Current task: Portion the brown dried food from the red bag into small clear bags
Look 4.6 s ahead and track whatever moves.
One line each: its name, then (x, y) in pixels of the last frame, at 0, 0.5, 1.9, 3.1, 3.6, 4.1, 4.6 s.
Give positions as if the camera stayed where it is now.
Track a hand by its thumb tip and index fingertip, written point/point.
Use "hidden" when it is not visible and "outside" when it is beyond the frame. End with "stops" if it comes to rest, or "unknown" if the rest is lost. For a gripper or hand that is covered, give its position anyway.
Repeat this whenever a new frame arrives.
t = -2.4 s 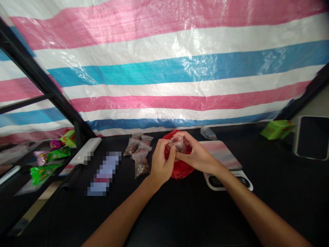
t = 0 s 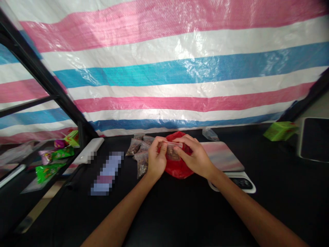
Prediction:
red plastic bag: (179, 166) (179, 166) (184, 156) (182, 162) stops
small clear zip bag of dried food: (172, 152) (141, 144) (144, 146) stops
small clear zip bag: (210, 134) hidden (207, 133) (179, 143) (178, 141) (176, 145) (167, 146)
left hand: (165, 141)/(166, 144) (139, 137)/(139, 135) (176, 155)/(181, 154) (170, 145)/(172, 132) (170, 141)/(166, 133) (166, 141)/(163, 134) (169, 147)/(172, 139)
right hand: (176, 146)/(173, 144) (193, 134)/(189, 138) (214, 138)/(209, 136) (183, 140)/(183, 140) (185, 138)/(185, 138) (180, 149)/(179, 142) (185, 144)/(179, 142)

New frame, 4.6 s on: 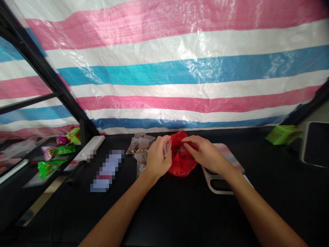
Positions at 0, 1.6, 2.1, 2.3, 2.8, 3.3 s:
red plastic bag: (180, 158) (179, 143) stops
small clear zip bag: (167, 146) (152, 145) (153, 145) (154, 145) (154, 142) (157, 143)
small clear plastic scoop cup: (184, 147) (186, 146) (184, 144) (181, 149) (179, 151) (180, 152)
left hand: (169, 148)/(172, 140) (166, 148)/(162, 143) unknown
right hand: (185, 145)/(180, 143) (189, 151)/(188, 145) (187, 148)/(184, 141) (184, 152)/(181, 147) (181, 155)/(176, 147) (179, 156)/(179, 151)

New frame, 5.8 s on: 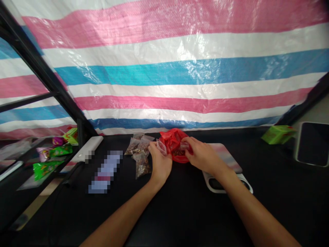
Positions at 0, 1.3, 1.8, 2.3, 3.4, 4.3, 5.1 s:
red plastic bag: (175, 144) (178, 144) (176, 144) (178, 142) (180, 142) (182, 141) (180, 142)
small clear zip bag: hidden (161, 148) (161, 149) (159, 147) (160, 147) (158, 146) (153, 145)
small clear plastic scoop cup: (185, 145) (184, 151) (182, 153) (182, 152) (185, 150) (183, 150) (182, 150)
right hand: (188, 150)/(182, 143) (191, 157)/(184, 151) (187, 156)/(181, 151) (185, 156)/(180, 151) (190, 154)/(184, 151) (187, 156)/(185, 149) (184, 155)/(183, 149)

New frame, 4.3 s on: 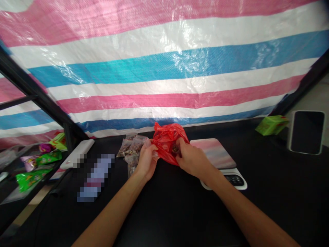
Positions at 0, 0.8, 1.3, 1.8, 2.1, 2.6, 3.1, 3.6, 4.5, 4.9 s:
red plastic bag: (168, 141) (165, 143) (159, 137) (159, 137) (159, 137) (159, 137) (159, 137) (165, 160) (169, 159) (171, 163)
small clear zip bag: (149, 146) (144, 145) (157, 146) (159, 150) (162, 151) (160, 150) (155, 148) (155, 148) (162, 150) (168, 147)
small clear plastic scoop cup: (176, 148) (175, 147) (168, 140) (163, 147) (165, 148) (159, 147) (167, 146) (172, 157) hidden hidden
left hand: (160, 149)/(156, 145) (156, 147)/(152, 143) (159, 151)/(160, 147) (166, 152)/(166, 149) (172, 154)/(169, 145) (170, 150)/(168, 145) (162, 152)/(157, 146) (163, 146)/(161, 147) (169, 150)/(168, 149) (176, 156)/(169, 137)
right hand: (180, 154)/(178, 147) (177, 153)/(176, 147) (175, 147)/(168, 135) (173, 151)/(161, 141) (175, 148)/(165, 144) (170, 147)/(165, 140) (176, 147)/(173, 144) (184, 161)/(172, 162) (181, 152)/(168, 145) (180, 138)/(177, 140)

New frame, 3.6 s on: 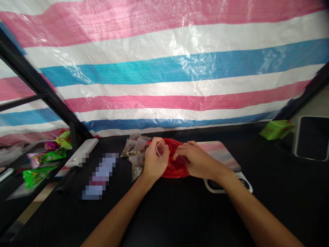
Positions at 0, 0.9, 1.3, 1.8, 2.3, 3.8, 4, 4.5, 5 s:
red plastic bag: (173, 161) (175, 160) (176, 164) (172, 155) (172, 163) (172, 175) stops
small clear zip bag: (160, 149) (167, 151) (174, 149) (213, 159) (213, 159) (204, 148) (205, 148) (195, 144) (172, 149)
small clear plastic scoop cup: (180, 158) hidden hidden (176, 166) (176, 166) (176, 166) (176, 166) (176, 166) hidden
left hand: (168, 147)/(166, 148) (174, 151)/(173, 150) (182, 158)/(174, 139) (186, 169)/(189, 170) (174, 159)/(175, 160) (184, 171)/(184, 172) (183, 167)/(184, 169) (183, 163)/(181, 163) (167, 141)/(165, 140)
right hand: (189, 163)/(177, 164) (186, 153)/(173, 146) (186, 140)/(183, 141) (215, 137)/(212, 134) (193, 181)/(188, 182) (203, 148)/(207, 138) (208, 151)/(207, 139) (195, 147)/(195, 138) (176, 150)/(177, 151)

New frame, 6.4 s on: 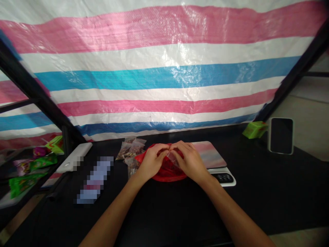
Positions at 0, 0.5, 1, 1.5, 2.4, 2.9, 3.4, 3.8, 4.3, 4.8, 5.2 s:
small clear zip bag: (172, 156) (169, 149) (162, 151) (167, 160) (164, 159) (163, 158) (160, 153) (158, 151) (164, 156) (162, 153) (158, 147)
small clear plastic scoop cup: hidden hidden hidden (172, 148) (174, 153) (174, 158) (174, 158) (174, 158) (172, 148) (168, 147) (174, 148)
left hand: (168, 150)/(172, 148) (168, 151)/(165, 135) (169, 152)/(169, 149) (165, 167)/(168, 161) (164, 164)/(165, 157) (163, 163)/(164, 156) (164, 157)/(162, 152) (162, 155)/(160, 151) (169, 158)/(167, 153) (172, 153)/(169, 150) (168, 146)/(163, 143)
right hand: (174, 150)/(170, 150) (174, 149)/(172, 149) (180, 157)/(174, 158) (177, 152)/(173, 144) (175, 157)/(170, 150) (178, 161)/(169, 155) (172, 164)/(173, 155) (173, 161)/(173, 156) (174, 151)/(168, 145) (174, 149)/(167, 140) (177, 150)/(172, 144)

